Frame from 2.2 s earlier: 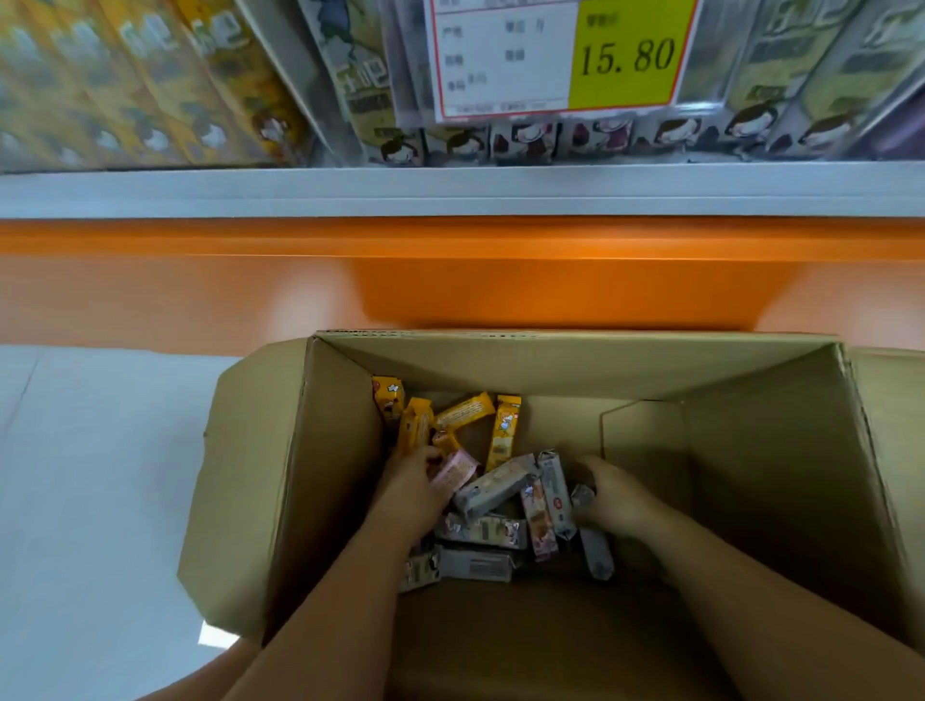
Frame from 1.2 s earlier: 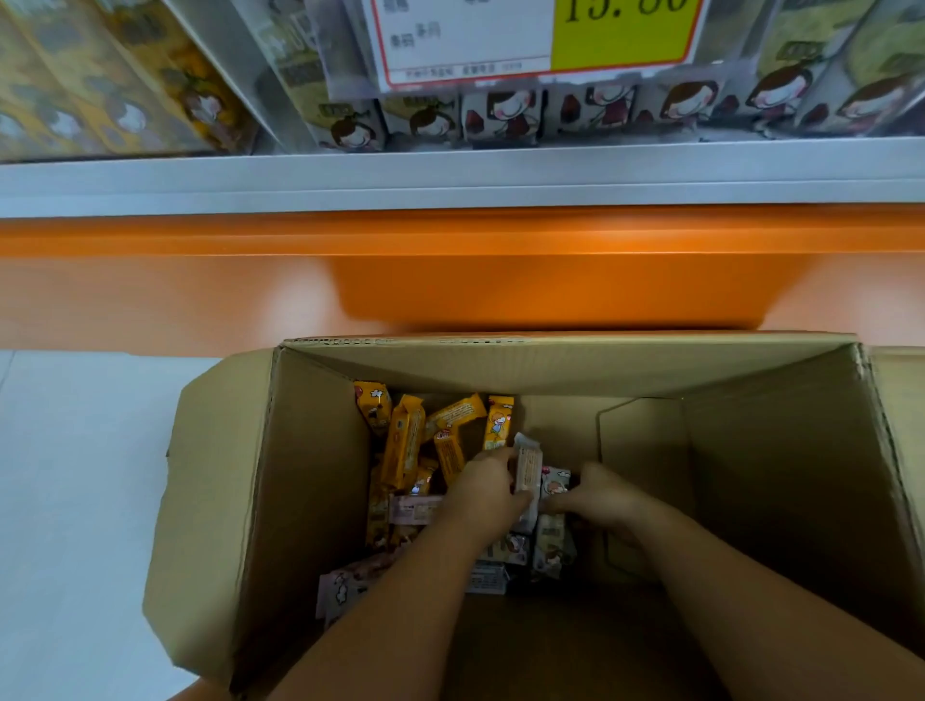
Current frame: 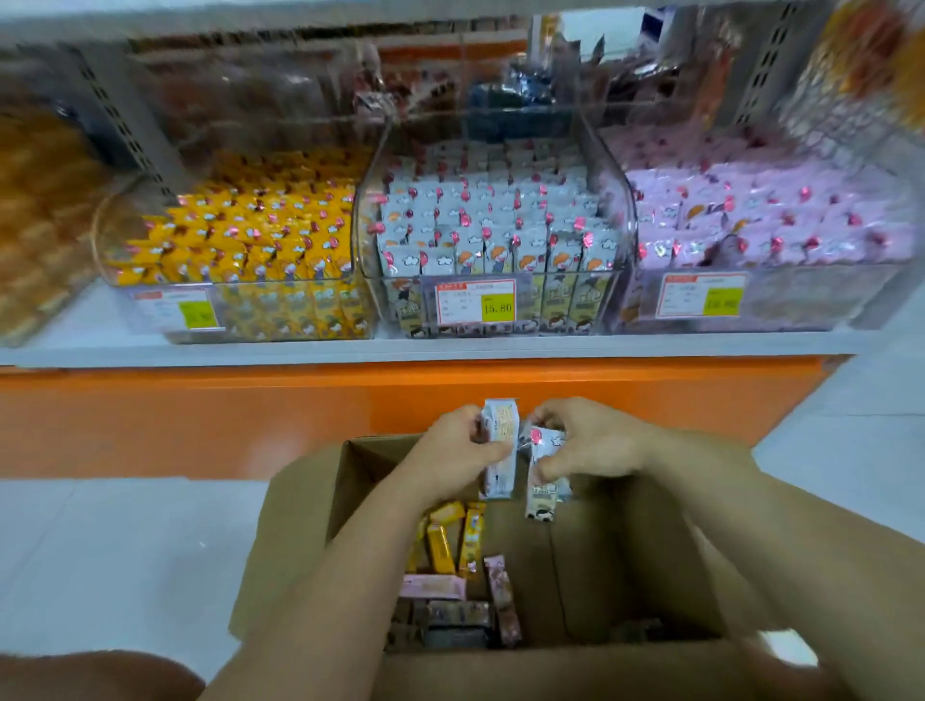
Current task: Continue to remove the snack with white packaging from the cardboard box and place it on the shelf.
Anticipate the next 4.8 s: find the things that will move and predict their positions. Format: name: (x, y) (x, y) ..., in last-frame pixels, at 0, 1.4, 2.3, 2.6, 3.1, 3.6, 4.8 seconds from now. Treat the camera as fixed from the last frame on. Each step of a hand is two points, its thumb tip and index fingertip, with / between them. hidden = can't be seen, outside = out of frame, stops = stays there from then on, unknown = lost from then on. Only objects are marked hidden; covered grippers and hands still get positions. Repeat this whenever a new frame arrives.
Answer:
white snack pack: (499, 448) (484, 223) (438, 216) (446, 223) (478, 185) (469, 193) (469, 193)
white snack pack: (543, 474) (557, 242) (632, 164) (619, 195) (608, 173) (550, 168) (438, 201)
white snack pack: (561, 477) (520, 200) (473, 198) (479, 201) (499, 156) (490, 169) (490, 169)
left hand: (510, 443)/(505, 420) (524, 216)/(512, 159) (452, 148)/(446, 166) (449, 154)/(447, 179) (467, 130)/(467, 151) (442, 242)/(447, 216) (377, 214)/(374, 216)
right hand: (529, 476)/(520, 427) (525, 270)/(536, 137) (603, 179)/(618, 106) (600, 183)/(610, 130) (598, 155)/(637, 139) (542, 152)/(575, 118) (435, 181)/(452, 147)

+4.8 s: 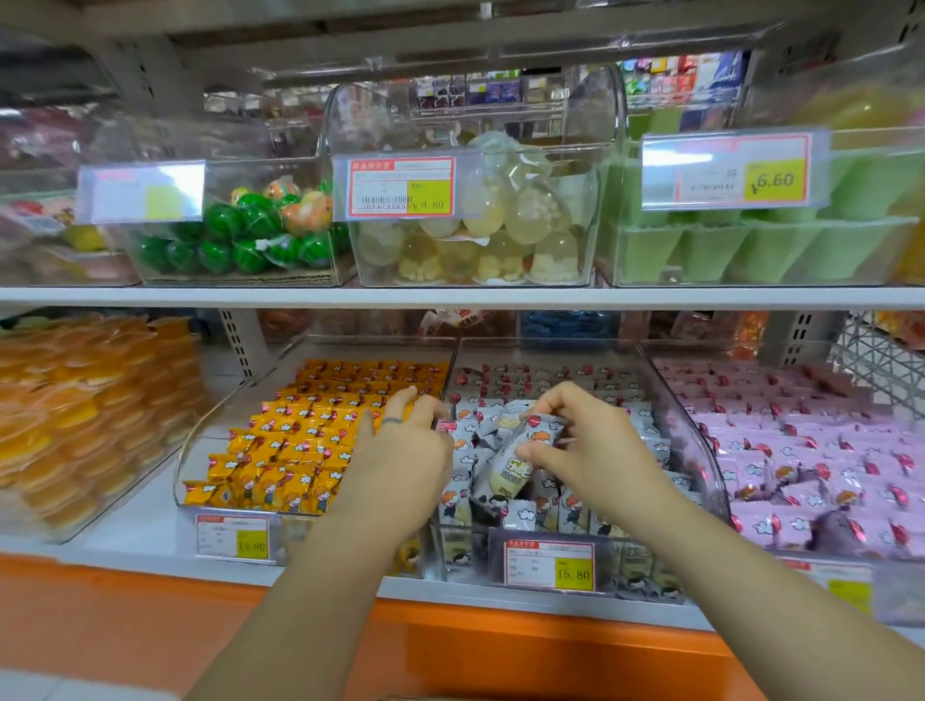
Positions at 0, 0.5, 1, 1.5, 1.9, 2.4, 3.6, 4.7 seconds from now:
white snack pack: (537, 440) (537, 440) (525, 426) (513, 413) (523, 453) (529, 411) (509, 488) (530, 510)
white snack pack: (513, 463) (477, 523) (482, 517) hidden hidden hidden hidden hidden
left hand: (449, 460)/(444, 456) (450, 477)/(455, 466) (482, 499)/(483, 459) (480, 484)/(484, 443) (497, 459)/(506, 450) (507, 426)/(511, 401) (519, 479)/(518, 441) (540, 506)/(542, 501)
right hand: (511, 443)/(530, 418) (464, 503)/(464, 491) (492, 475)/(489, 457) (523, 426)/(526, 394) (532, 403)/(522, 418) (566, 389)/(553, 380) (520, 467)/(523, 478) (519, 492)/(508, 490)

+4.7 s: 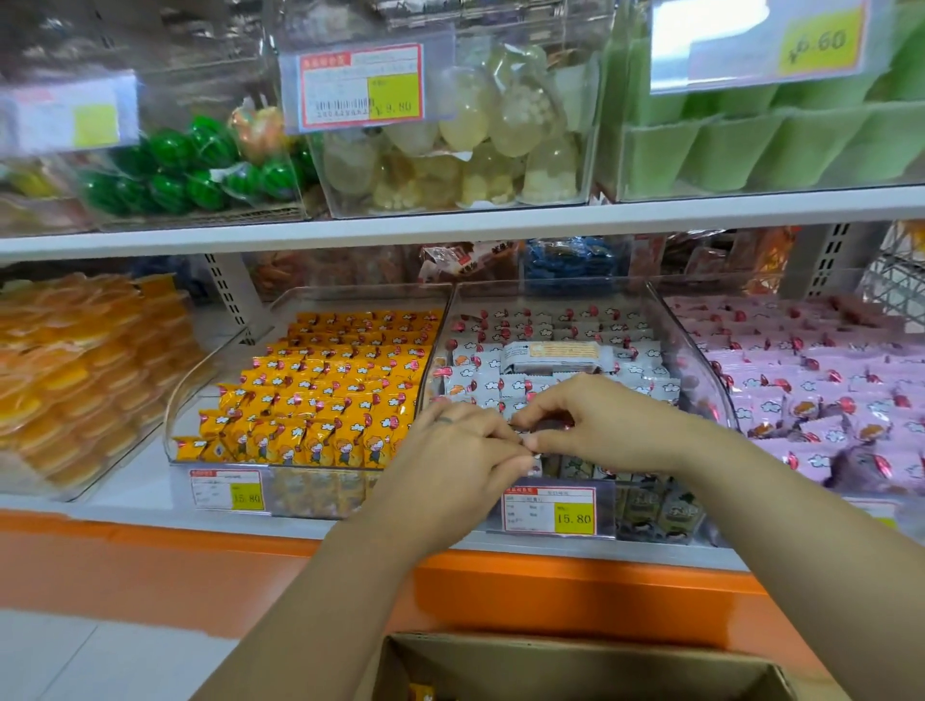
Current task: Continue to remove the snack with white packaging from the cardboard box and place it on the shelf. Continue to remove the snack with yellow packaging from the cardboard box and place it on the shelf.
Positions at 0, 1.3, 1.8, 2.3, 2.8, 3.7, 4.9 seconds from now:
white snack pack: (558, 356) (553, 355) (554, 405) (620, 390) (519, 459) hidden hidden
left hand: (539, 450)/(542, 446) (517, 442)/(517, 424) (501, 381)/(493, 332) (517, 414)/(523, 382) (505, 442)/(517, 418) (472, 463)/(500, 439) outside
right hand: (518, 437)/(507, 436) (591, 374)/(573, 340) (580, 355)/(557, 379) (638, 373)/(651, 340) (520, 446)/(510, 435) (558, 529)/(541, 477) outside

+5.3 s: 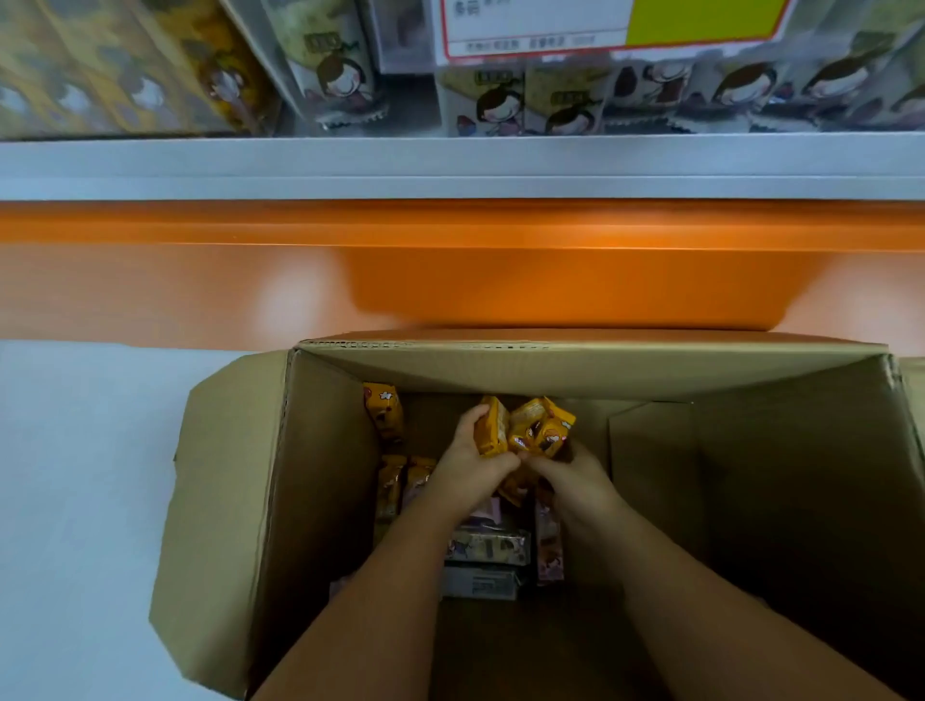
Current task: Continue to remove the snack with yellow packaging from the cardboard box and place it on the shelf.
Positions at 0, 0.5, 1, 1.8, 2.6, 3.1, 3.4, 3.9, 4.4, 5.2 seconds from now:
yellow snack pack: (491, 429) (521, 444) hidden hidden hidden hidden hidden hidden hidden hidden
yellow snack pack: (520, 460) (546, 468) outside hidden hidden hidden hidden hidden hidden hidden
yellow snack pack: (549, 432) (588, 447) outside hidden hidden hidden hidden hidden hidden hidden
left hand: (521, 456)/(488, 401) (534, 425)/(538, 403) (717, 442)/(707, 387) unknown
right hand: (513, 456)/(524, 437) (552, 448)/(558, 434) (811, 528)/(842, 513) unknown

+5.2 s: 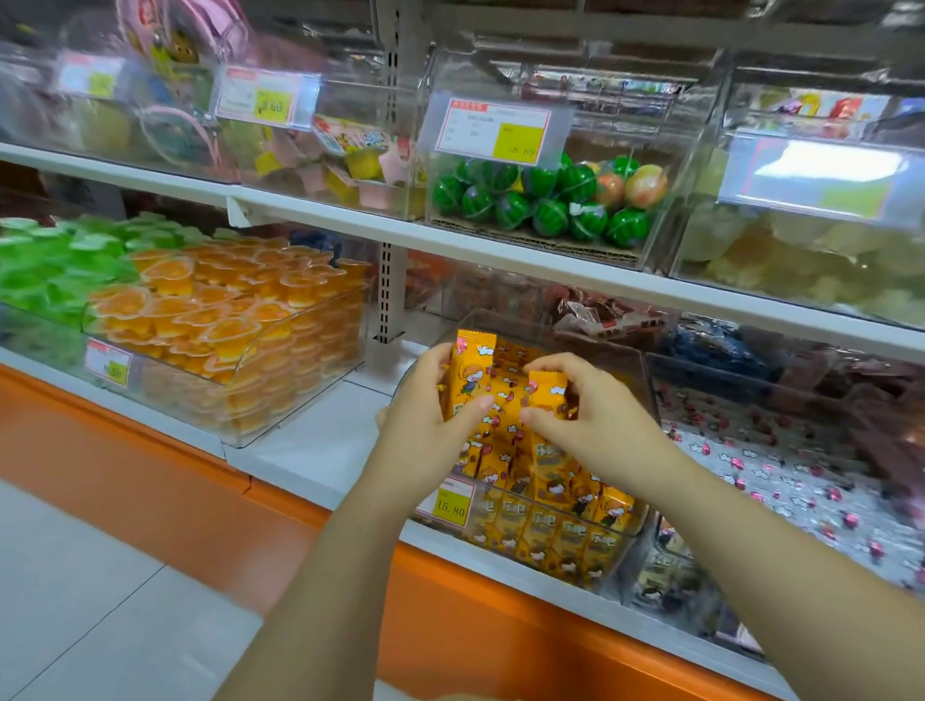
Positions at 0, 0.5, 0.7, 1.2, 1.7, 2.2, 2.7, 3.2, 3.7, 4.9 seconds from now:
yellow snack pack: (468, 387) (464, 414) (465, 435) (462, 438) (458, 441) (456, 440) (461, 436) (466, 457) (467, 458) hidden
yellow snack pack: (546, 431) (567, 440) (560, 452) (493, 454) (493, 457) (493, 469) (499, 444) (494, 466) (494, 471) (540, 429)
left hand: (507, 387)/(488, 338) (480, 414)/(464, 371) (482, 441)/(455, 413) (479, 415)/(478, 383) (470, 412)/(472, 389) (470, 416)/(475, 395) (471, 403)/(477, 389) (461, 435)/(467, 438) (458, 427)/(463, 438) (495, 425)/(503, 434)
right hand: (514, 406)/(518, 363) (539, 401)/(545, 374) (525, 413)/(536, 369) (475, 458)/(489, 441) (484, 468)/(477, 431) (472, 436)/(481, 451) (473, 393)/(489, 395) (467, 419)/(480, 426) (477, 439)/(479, 442) (510, 411)/(545, 382)

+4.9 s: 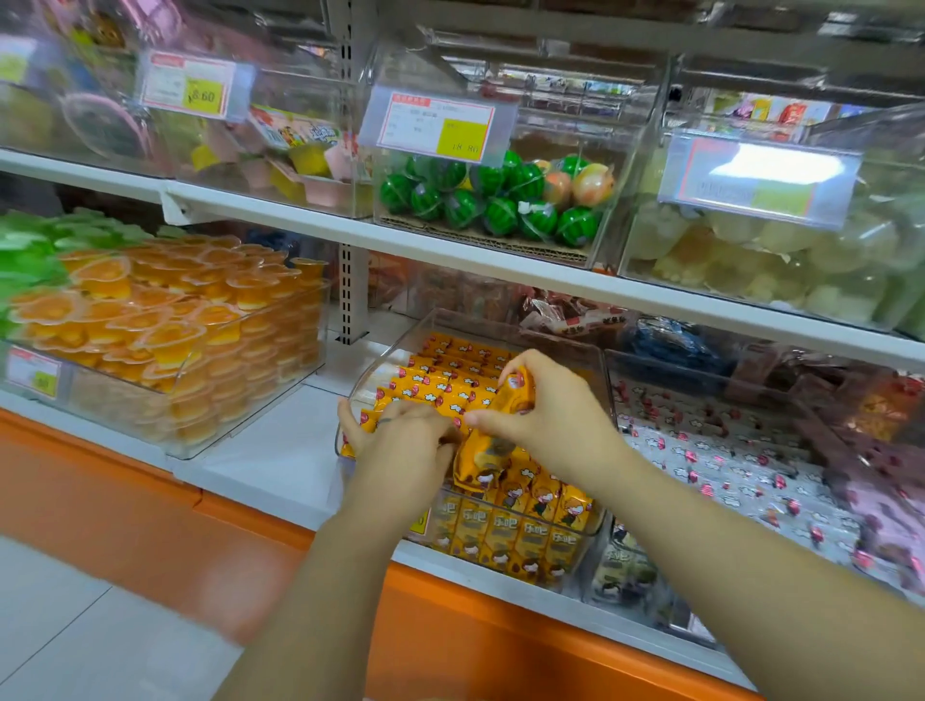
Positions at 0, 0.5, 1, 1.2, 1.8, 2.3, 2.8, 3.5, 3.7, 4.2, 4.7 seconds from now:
yellow snack pack: (493, 431) (480, 443) (468, 435) (470, 451) (451, 461) (479, 482) (478, 491) (474, 484) (472, 487) hidden hidden
left hand: (450, 428)/(460, 436) (441, 418)/(457, 438) (420, 417)/(435, 435) (428, 414)/(453, 440) (430, 424)/(447, 410) (439, 410)/(450, 416) (457, 426)/(459, 427) (456, 457)/(454, 456) (450, 458)/(445, 455) (475, 465)/(487, 447) outside
right hand: (461, 413)/(497, 383) (454, 436)/(461, 392) (436, 429)/(448, 370) (436, 447)/(443, 396) (425, 456)/(434, 426) (460, 456)/(466, 449) (474, 454)/(471, 465) (463, 442)/(467, 451) (462, 452)/(460, 460) (576, 504)/(553, 485) outside

